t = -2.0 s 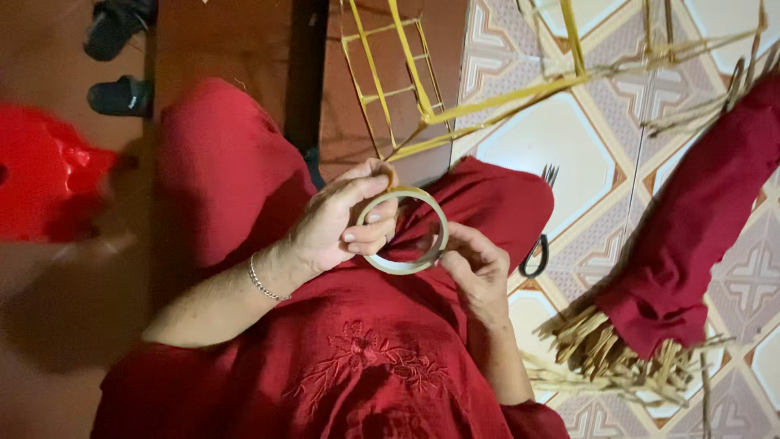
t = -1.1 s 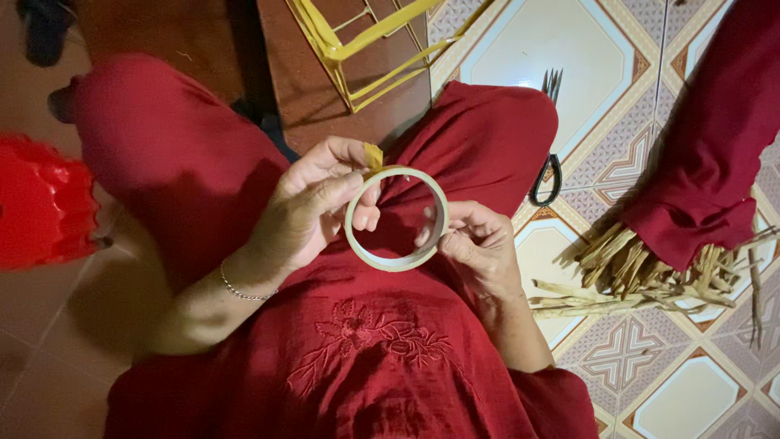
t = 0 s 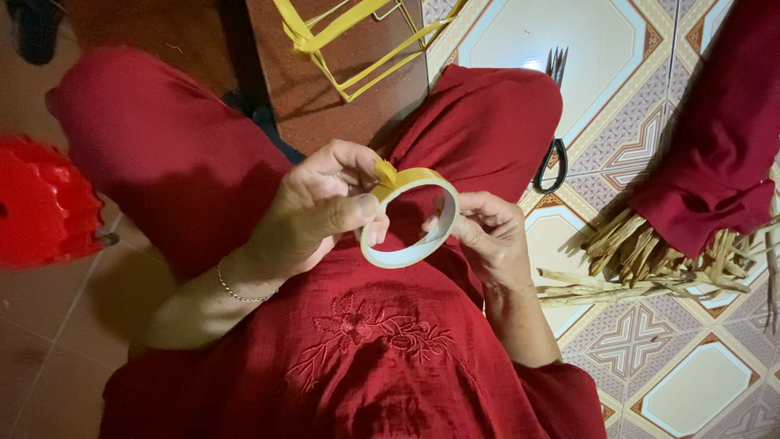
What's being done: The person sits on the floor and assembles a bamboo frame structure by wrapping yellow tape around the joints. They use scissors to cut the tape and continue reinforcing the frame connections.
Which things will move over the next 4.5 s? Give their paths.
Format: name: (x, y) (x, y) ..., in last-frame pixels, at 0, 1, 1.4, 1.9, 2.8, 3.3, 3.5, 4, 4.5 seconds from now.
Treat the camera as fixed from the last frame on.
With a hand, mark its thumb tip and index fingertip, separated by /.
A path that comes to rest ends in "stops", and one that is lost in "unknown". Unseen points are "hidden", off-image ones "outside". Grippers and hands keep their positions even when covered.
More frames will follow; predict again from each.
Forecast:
roll of yellow tape: (409, 218) (382, 225) (380, 143) (414, 131) (417, 122) (428, 121) (418, 129) (408, 133) (425, 145)
left hand: (368, 202)/(380, 175) (413, 212)/(420, 211) (409, 179)/(419, 132) (425, 180)/(420, 134) (397, 158)/(400, 152) (406, 161)/(387, 105) (415, 172)/(413, 150) (403, 158)/(404, 154) (393, 159)/(406, 150)
right hand: (454, 222)/(445, 206) (435, 219)/(424, 196) (427, 167)/(437, 166) (450, 170)/(444, 175) (439, 166)/(428, 164) (438, 166)/(431, 154) (431, 173)/(427, 162) (445, 165)/(433, 159) (456, 149)/(465, 126)

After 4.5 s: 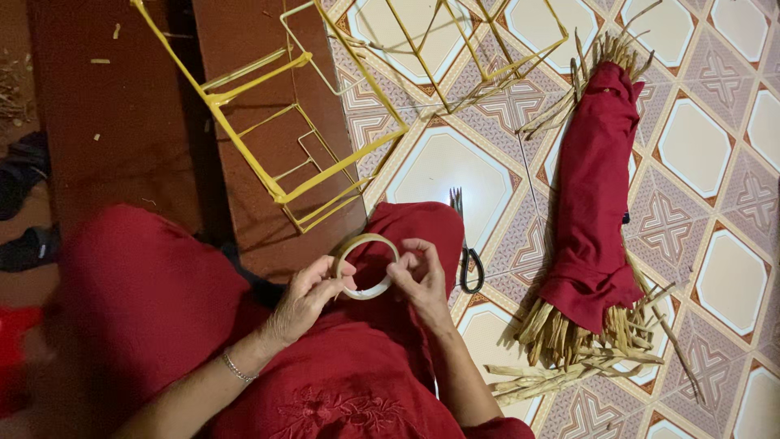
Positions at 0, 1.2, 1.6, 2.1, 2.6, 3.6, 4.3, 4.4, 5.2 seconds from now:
roll of yellow tape: (367, 266) (482, 122) (473, 114) stops
yellow-taped box frame: (284, 105) (284, 105) (295, 77) (304, 73) (313, 66) (299, 65) stops
left hand: (342, 278)/(352, 271) (305, 264)/(305, 249) (343, 188)/(334, 167) (340, 170)/(329, 177) (271, 93)/(270, 66) (302, 128)/(291, 128) (291, 111)/(290, 121) (296, 113)/(292, 119) (271, 102)/(260, 82)
right hand: (391, 267)/(395, 250) (468, 148)/(467, 142) (388, 154)/(387, 143) (367, 147)/(375, 144) (377, 137)/(385, 131) (316, 124)/(312, 112) (309, 111)/(312, 109) (308, 113)/(314, 113) (308, 111)/(322, 112)

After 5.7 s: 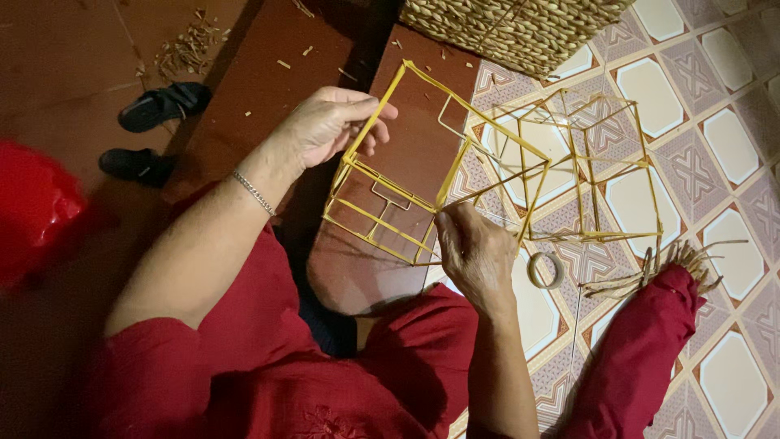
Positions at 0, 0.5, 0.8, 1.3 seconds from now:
left hand: (373, 104)/(385, 119) (378, 100)/(366, 84) (382, 102)/(392, 107) (394, 76)/(399, 86)

